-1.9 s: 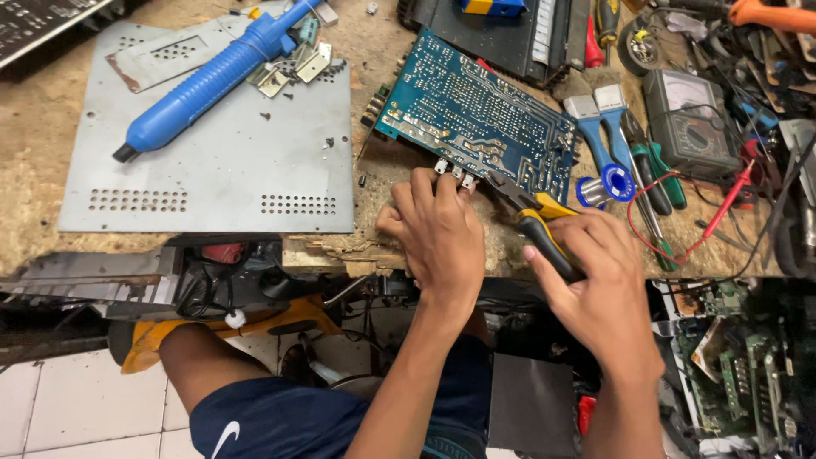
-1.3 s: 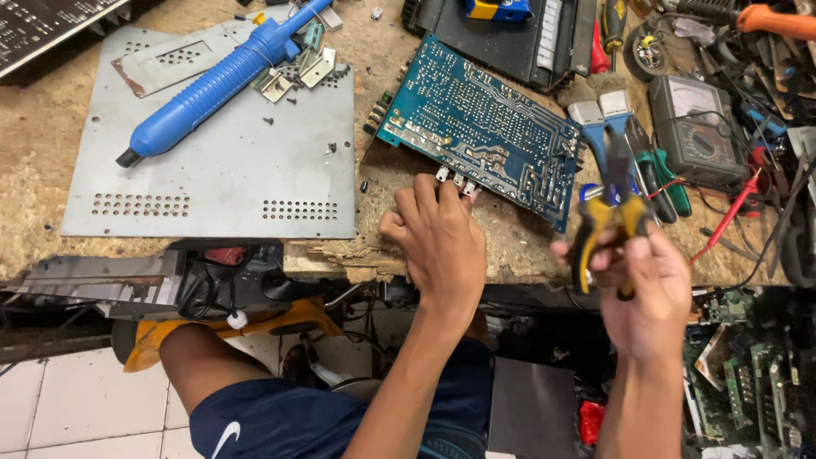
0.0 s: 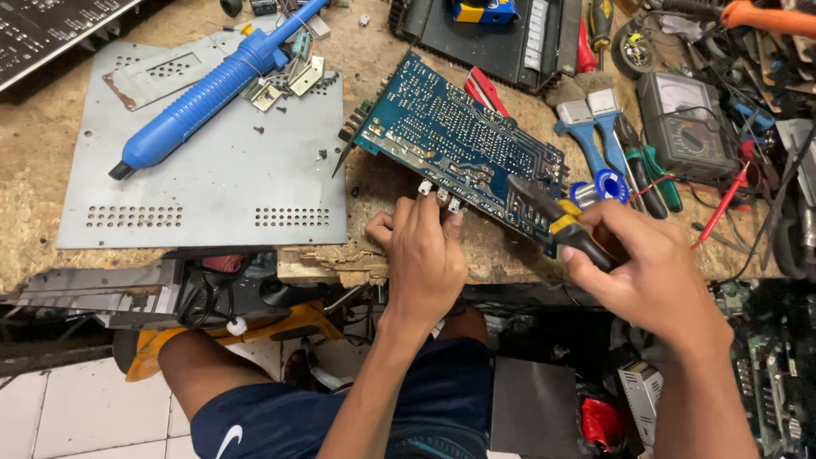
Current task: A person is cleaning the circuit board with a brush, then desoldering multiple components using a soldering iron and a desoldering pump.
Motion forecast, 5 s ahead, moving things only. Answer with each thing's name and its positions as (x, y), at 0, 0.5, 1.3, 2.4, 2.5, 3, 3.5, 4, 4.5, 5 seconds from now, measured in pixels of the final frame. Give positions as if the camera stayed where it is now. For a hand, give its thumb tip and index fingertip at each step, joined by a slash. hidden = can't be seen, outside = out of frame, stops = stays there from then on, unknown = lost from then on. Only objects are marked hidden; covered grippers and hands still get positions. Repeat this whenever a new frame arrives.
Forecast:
yellow and black pliers: (562, 221) (530, 215) (578, 197) (625, 189) (607, 184) (536, 201) (530, 199) (536, 205) (531, 202) (527, 203)
left hand: (446, 220)/(446, 225) (425, 240)/(441, 230) (428, 226)/(440, 227) (427, 245)/(442, 229) (428, 239)/(442, 231) (430, 234)/(444, 229) (427, 232)/(442, 228) (435, 231)/(446, 228) stops
right hand: (572, 251)/(588, 239) (543, 244)/(570, 242) (574, 223)/(597, 210) (617, 200)/(589, 199) (590, 214)/(578, 188) (539, 224)/(573, 216) (533, 237)/(572, 222) (547, 238)/(565, 193) (549, 222)/(543, 187) (549, 223)/(537, 203)

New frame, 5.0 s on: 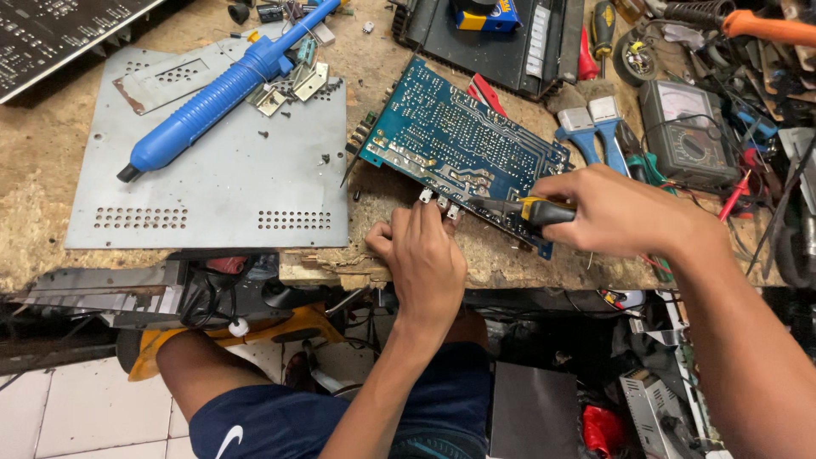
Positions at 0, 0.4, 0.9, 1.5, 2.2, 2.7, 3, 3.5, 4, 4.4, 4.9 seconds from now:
yellow and black pliers: (525, 209) (527, 209) (533, 217) (530, 218) (529, 217) (529, 213) (523, 211) (518, 213) (592, 178) (611, 148) (624, 151)
blue-green circuit board: (464, 148) (464, 147) (465, 144) (465, 142) (463, 144) (463, 142) (464, 140) (465, 138) (468, 145) (478, 145) (488, 135)
left hand: (434, 230)/(443, 233) (438, 225)/(444, 234) (442, 223)/(446, 235) (442, 224)/(446, 232) (458, 218)/(443, 225) (460, 218)/(444, 225) (460, 217)/(444, 225) (459, 215)/(446, 222) (452, 218)/(446, 225) (486, 221)/(453, 215) (484, 215)/(461, 213)
right hand: (547, 230)/(536, 210) (557, 235)/(569, 242) (553, 253)/(543, 209) (550, 246)/(559, 218) (547, 240)/(559, 214) (544, 244)/(547, 203) (538, 236)/(547, 198) (537, 242)/(533, 230) (575, 200)/(596, 183) (611, 159)/(639, 143) (521, 213)/(529, 217)

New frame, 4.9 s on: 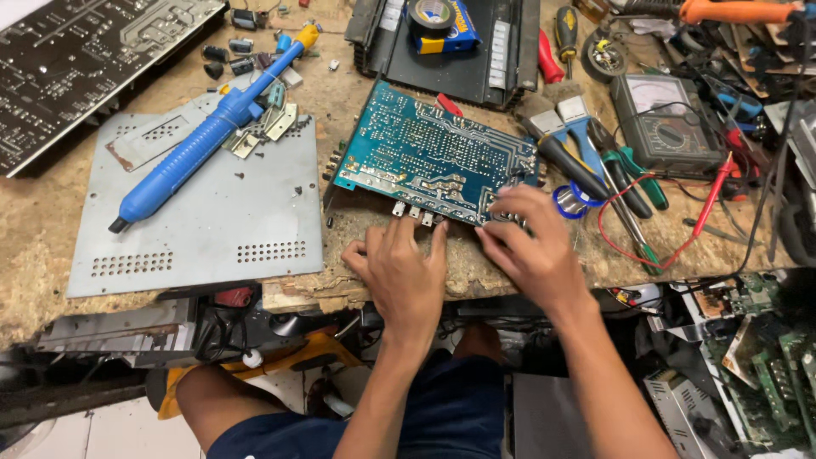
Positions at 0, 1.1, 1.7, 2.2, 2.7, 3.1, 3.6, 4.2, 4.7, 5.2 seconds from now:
tiny electronic component: hidden hidden hidden hidden (457, 214) (459, 214) hidden hidden (459, 237) (466, 241)
left hand: (446, 230)/(422, 231) (457, 217)/(445, 227) (455, 215)/(445, 227) (447, 213)/(435, 226) (466, 214)/(455, 227) (468, 213)/(454, 227) (453, 213)/(443, 222) (448, 216)/(453, 232) (466, 247)/(460, 248) (469, 250)/(466, 247)
right hand: (477, 225)/(484, 228) (488, 215)/(494, 214) (490, 214)/(499, 213) (490, 216)/(497, 214) (494, 215)/(500, 214) (495, 215)/(501, 214) (494, 216)/(500, 215) (506, 223)/(514, 220) (509, 223)/(517, 221) (493, 230)/(486, 219)

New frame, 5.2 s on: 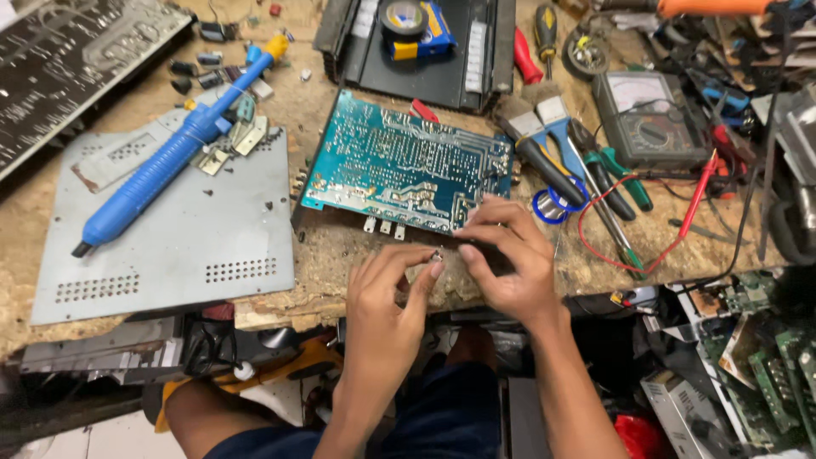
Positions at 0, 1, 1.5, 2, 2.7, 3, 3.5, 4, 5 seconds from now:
blue-green circuit board: (408, 166) (387, 164) (351, 177) (381, 168) (406, 167) (408, 173) (406, 170) (398, 170) (376, 170)
tiny electronic component: (436, 256) (417, 241) hidden hidden hidden hidden hidden hidden hidden
left hand: (439, 267)/(437, 262) (356, 231)/(301, 184) (325, 225)/(292, 200) (298, 215)/(293, 193) (318, 220)/(314, 203) (318, 219)/(310, 202) (304, 217)/(306, 202) (301, 219)/(298, 202) (282, 221)/(290, 203)
right hand: (465, 244)/(458, 232) (425, 234)/(426, 235) (285, 53)/(279, 40) (464, 219)/(469, 201) (463, 231)/(478, 211) (463, 235)/(483, 208) (462, 237)/(463, 226) (455, 237)/(466, 214) (371, 240)/(391, 206)

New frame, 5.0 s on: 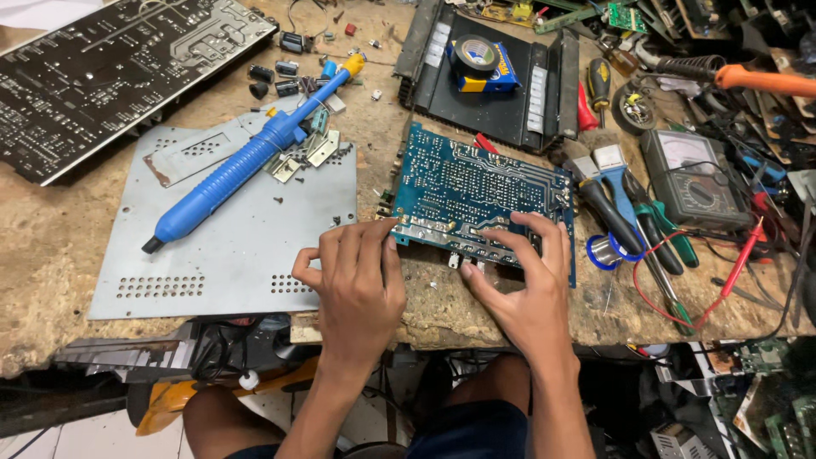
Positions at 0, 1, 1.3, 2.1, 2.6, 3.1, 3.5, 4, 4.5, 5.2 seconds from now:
blue-green circuit board: (483, 200) (487, 201) (489, 202) (500, 169) (534, 136) (530, 142) (530, 186) (513, 210) (515, 214) (487, 266)
left hand: (387, 239)/(397, 223) (390, 241)/(398, 225) (391, 240)/(399, 224) (410, 248)/(376, 209) (407, 250)/(389, 224) (411, 259)/(391, 225) (412, 255)/(391, 226) (406, 253)/(395, 231) (407, 251)/(394, 230) (418, 251)/(405, 232)
right hand: (460, 267)/(484, 235) (465, 274)/(492, 234) (459, 272)/(483, 230) (555, 208)/(550, 211) (596, 113)/(597, 96) (574, 129)/(586, 114) (581, 153)/(590, 141) (587, 203)/(592, 164) (585, 181)/(585, 161) (550, 266)/(547, 260)

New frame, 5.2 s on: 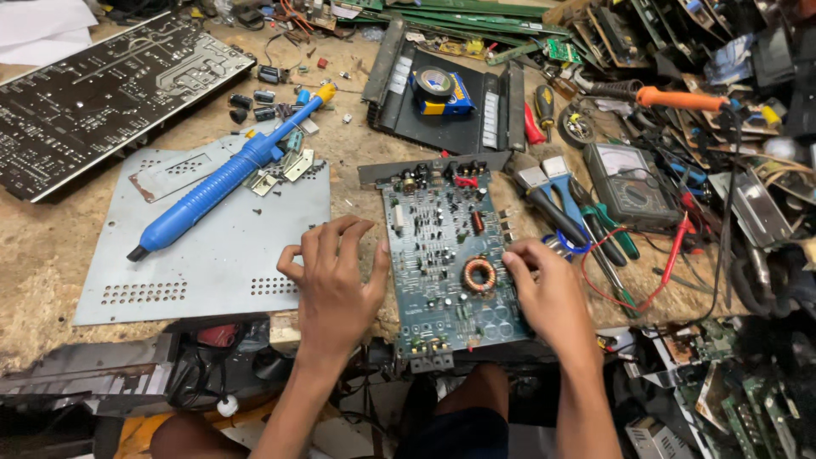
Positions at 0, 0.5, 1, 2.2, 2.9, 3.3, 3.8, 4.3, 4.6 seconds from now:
blue-green circuit board: (449, 261) (450, 259) (447, 241) (433, 217) (464, 257) (472, 259) (456, 248) (445, 245) (444, 244)
left hand: (382, 244)/(370, 229) (465, 367)/(444, 341) (430, 330)/(412, 302) (420, 301)/(401, 281) (438, 340)/(414, 307) (422, 339)/(418, 309) (416, 336)/(411, 279) (439, 337)/(437, 291) (439, 327)/(442, 297)
right hand: (502, 256)/(500, 253) (506, 258)/(502, 257) (503, 263)/(499, 255) (480, 255)/(479, 244) (494, 285)/(500, 273) (501, 295)/(507, 280) (499, 282)/(502, 271) (497, 285)/(495, 264) (497, 305)/(490, 269)

